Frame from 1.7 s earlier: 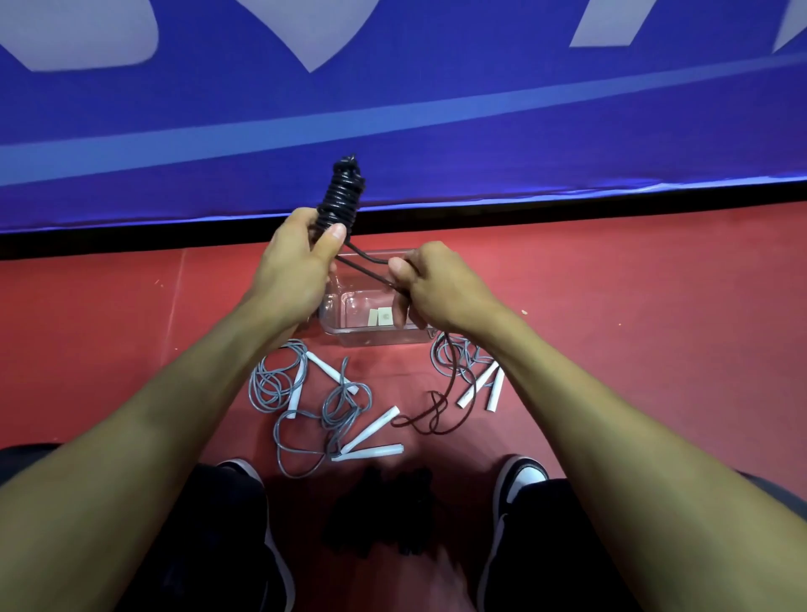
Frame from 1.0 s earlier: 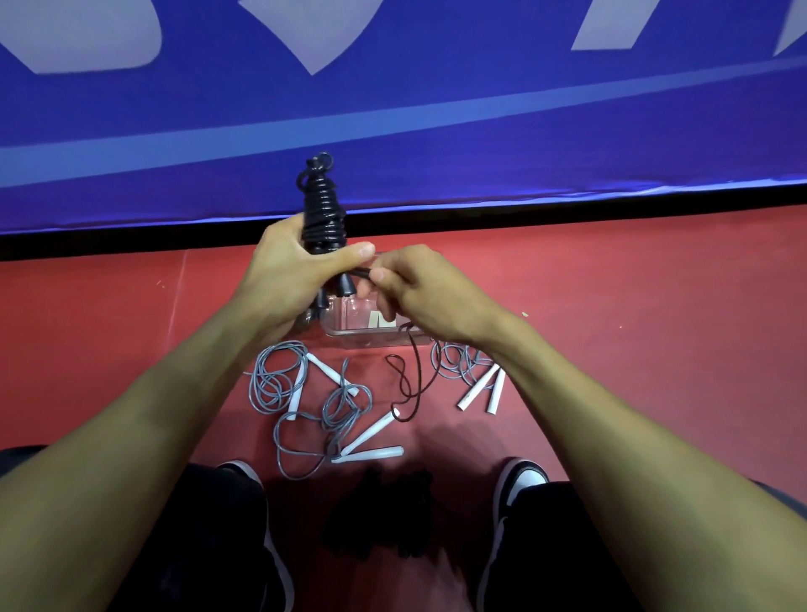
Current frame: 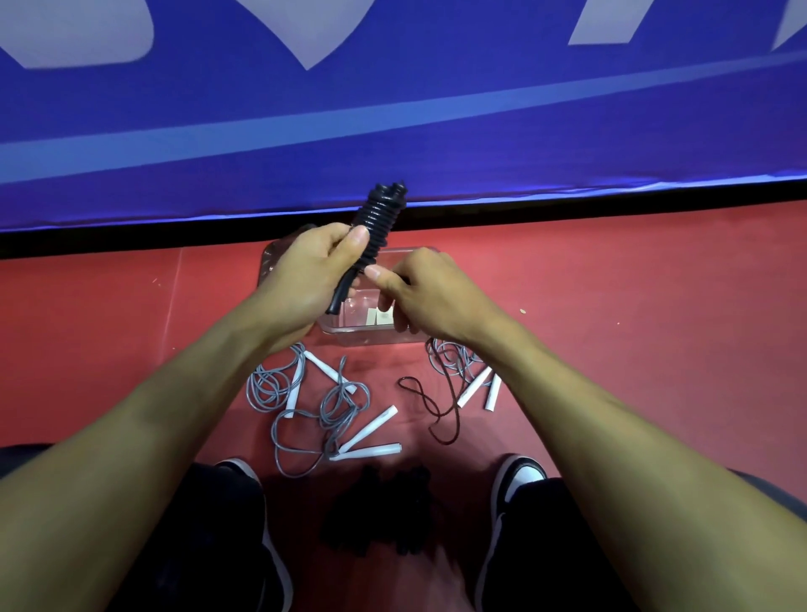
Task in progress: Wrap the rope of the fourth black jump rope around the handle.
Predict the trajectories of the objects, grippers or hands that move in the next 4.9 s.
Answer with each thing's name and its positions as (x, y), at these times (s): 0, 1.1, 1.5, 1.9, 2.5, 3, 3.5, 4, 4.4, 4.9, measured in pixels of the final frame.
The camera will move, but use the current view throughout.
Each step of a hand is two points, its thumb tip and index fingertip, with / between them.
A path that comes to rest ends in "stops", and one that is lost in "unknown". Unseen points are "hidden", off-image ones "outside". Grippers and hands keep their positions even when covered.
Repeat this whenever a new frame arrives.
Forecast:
black jump rope: (367, 244) (324, 237) (346, 237) (345, 248) (350, 250) (326, 241) (325, 243) (353, 248) (355, 258) (345, 254)
left hand: (372, 225)/(375, 252) (364, 247)/(337, 221) (360, 247)/(362, 253) (391, 275)/(353, 236) (377, 264)/(364, 245) (356, 250)/(348, 240) (362, 249)/(340, 229) (369, 253)/(374, 245) (395, 291)/(347, 237) (384, 284)/(353, 244)
right hand: (365, 265)/(387, 312) (392, 278)/(391, 316) (387, 280)/(392, 301) (380, 284)/(371, 304) (386, 290)/(407, 314) (370, 277)/(379, 285) (366, 298)/(369, 327) (374, 281)/(369, 312) (387, 286)/(389, 314) (381, 315)/(381, 307)

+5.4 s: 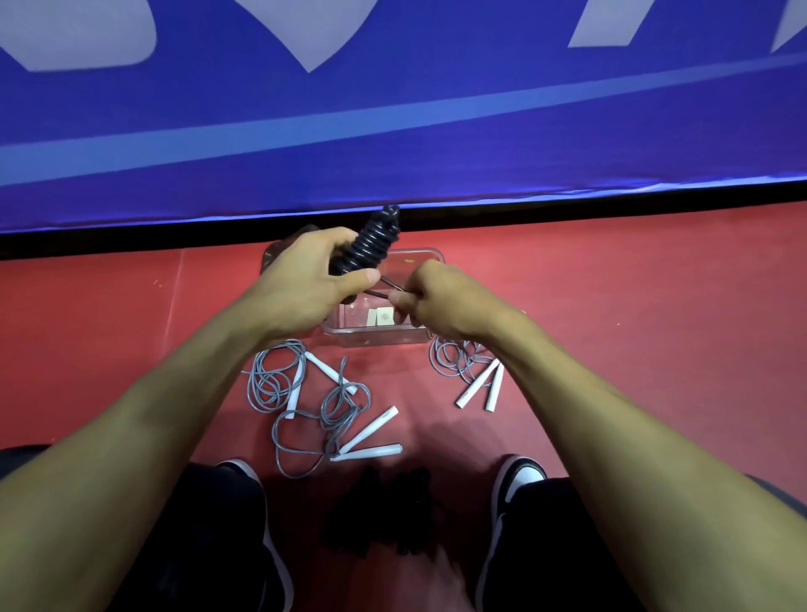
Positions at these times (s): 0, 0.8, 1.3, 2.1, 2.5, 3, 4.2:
black jump rope: (361, 256) (356, 251) (330, 252) (333, 247) (322, 247) (347, 256) (341, 258)
left hand: (383, 275)/(380, 262) (374, 252)/(382, 259) (369, 271)/(339, 244) (353, 239)/(347, 231) (355, 243)/(337, 231) (361, 240)/(370, 240) (365, 258)/(362, 259)
right hand: (390, 290)/(398, 323) (396, 261)/(381, 293) (386, 292)/(386, 314) (383, 267)/(385, 300) (359, 264)/(375, 303) (384, 255)/(385, 293) (383, 277)/(382, 303)

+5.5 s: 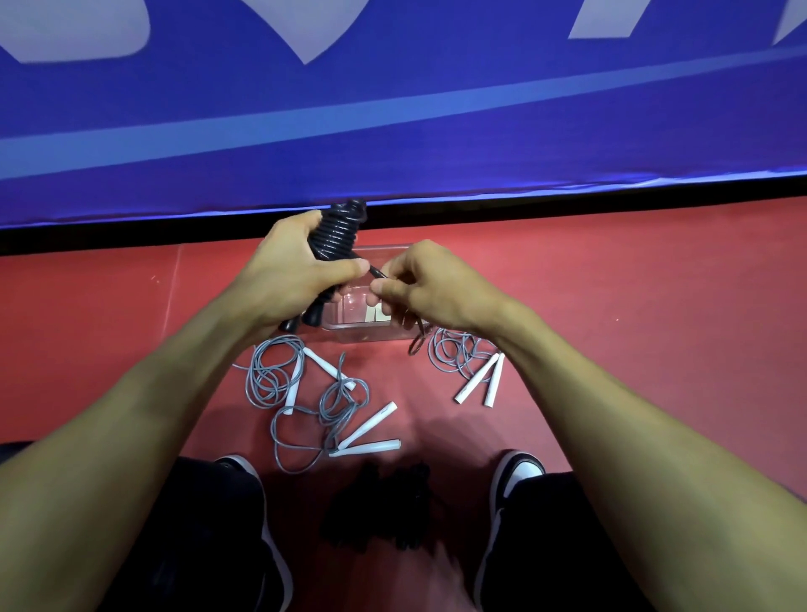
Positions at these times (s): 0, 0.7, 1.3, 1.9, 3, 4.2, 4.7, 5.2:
black jump rope: (328, 255) (352, 269) (359, 264) (360, 268) (359, 266) (360, 268) (354, 257) (358, 260)
left hand: (369, 265)/(352, 248) (395, 299)/(367, 265) (383, 281)/(378, 248) (394, 286)/(384, 262) (391, 283)/(381, 258) (378, 264)/(386, 248) (383, 290)/(362, 237) (372, 279)/(377, 237)
right hand: (376, 282)/(381, 309) (377, 268)/(388, 301) (370, 252)/(397, 293) (367, 239)/(404, 291) (371, 229)/(393, 303) (368, 228)/(390, 280) (350, 252)/(393, 303) (370, 249)/(391, 298)

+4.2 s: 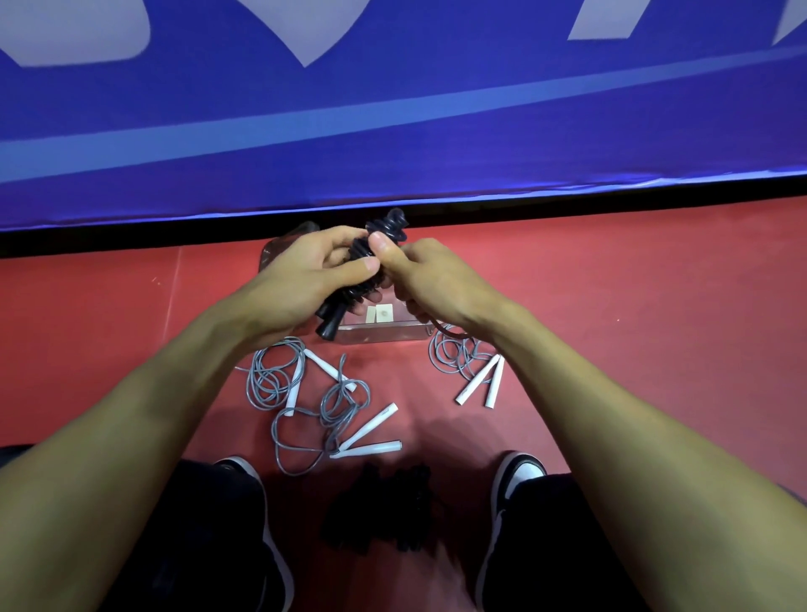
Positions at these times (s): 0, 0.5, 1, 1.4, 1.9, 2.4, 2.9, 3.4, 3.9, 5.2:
black jump rope: (361, 270) (354, 259) (358, 262) (363, 261) (352, 253) (357, 255) (369, 264) (366, 286) (394, 350) (439, 527)
left hand: (378, 266)/(386, 250) (383, 292)/(362, 239) (372, 281)/(377, 239) (380, 295)/(368, 245) (360, 269)/(374, 226) (366, 274)/(366, 246) (372, 287)/(378, 251) (395, 304)/(376, 264) (388, 353)/(399, 323) (430, 532)/(434, 511)
right hand: (368, 231)/(390, 282) (350, 255)/(394, 305) (370, 251)/(391, 300) (353, 264)/(380, 312) (383, 242)/(382, 280) (391, 279)/(389, 268) (362, 254)/(383, 287) (377, 250)/(390, 296) (407, 317)/(424, 335) (439, 514)/(455, 524)

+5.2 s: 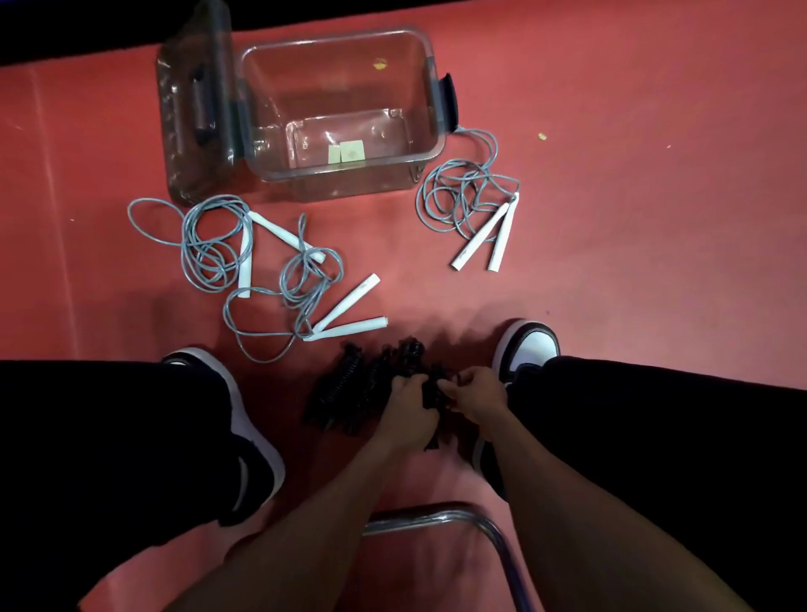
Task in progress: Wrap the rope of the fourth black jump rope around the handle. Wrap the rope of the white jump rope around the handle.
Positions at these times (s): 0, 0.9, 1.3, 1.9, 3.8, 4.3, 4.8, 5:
white-handled jump rope with gray cord: (330, 314) (330, 314) (330, 314) (343, 315) (371, 250) (322, 208) (193, 98) (249, 104)
left hand: (425, 413)/(428, 390) (428, 379)/(430, 356) (417, 369)/(423, 343) (346, 340)/(344, 315) (346, 246)/(361, 273) unknown
right hand: (434, 389)/(452, 398) (446, 365)/(452, 365) (435, 349)/(447, 340) (353, 327)/(368, 322) unknown

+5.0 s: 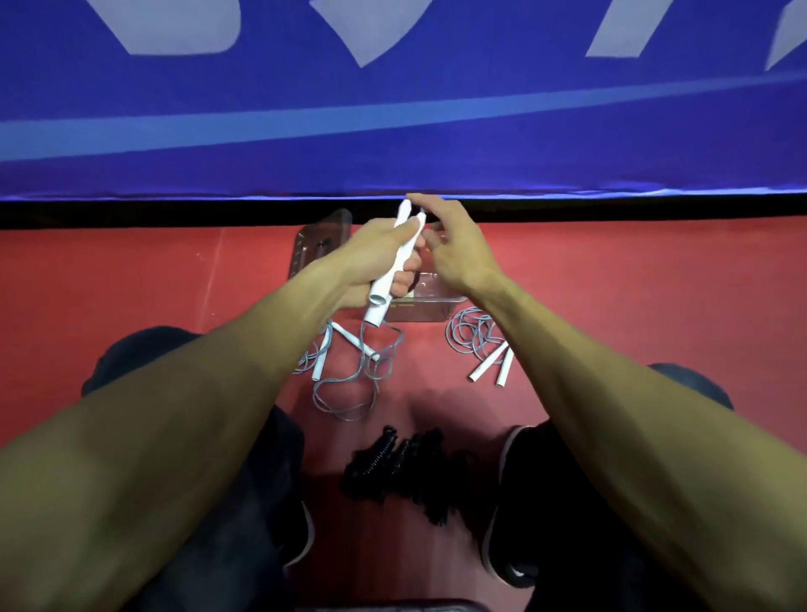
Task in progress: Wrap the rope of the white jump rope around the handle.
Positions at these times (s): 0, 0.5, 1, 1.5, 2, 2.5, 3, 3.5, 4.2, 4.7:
white-handled jump rope with gray cord: (396, 262) (397, 252) (378, 257) (393, 267) (393, 244) (416, 265) (400, 263) (395, 259) (401, 274) (397, 266)
left hand: (416, 223)/(418, 245) (424, 217)/(435, 237) (404, 209)/(410, 248) (417, 227)/(423, 247) (416, 208)/(427, 239) (442, 249)/(441, 249) (432, 248)/(432, 240) (416, 218)/(441, 240) (435, 243)/(437, 250) (427, 206)/(442, 242)
right hand: (430, 235)/(408, 202) (442, 208)/(423, 217) (424, 206)/(418, 216) (430, 205)/(431, 231) (430, 196)/(435, 235) (439, 205)/(441, 240) (440, 199)/(448, 239) (445, 193)/(448, 238) (433, 189)/(446, 229) (439, 192)/(441, 236)

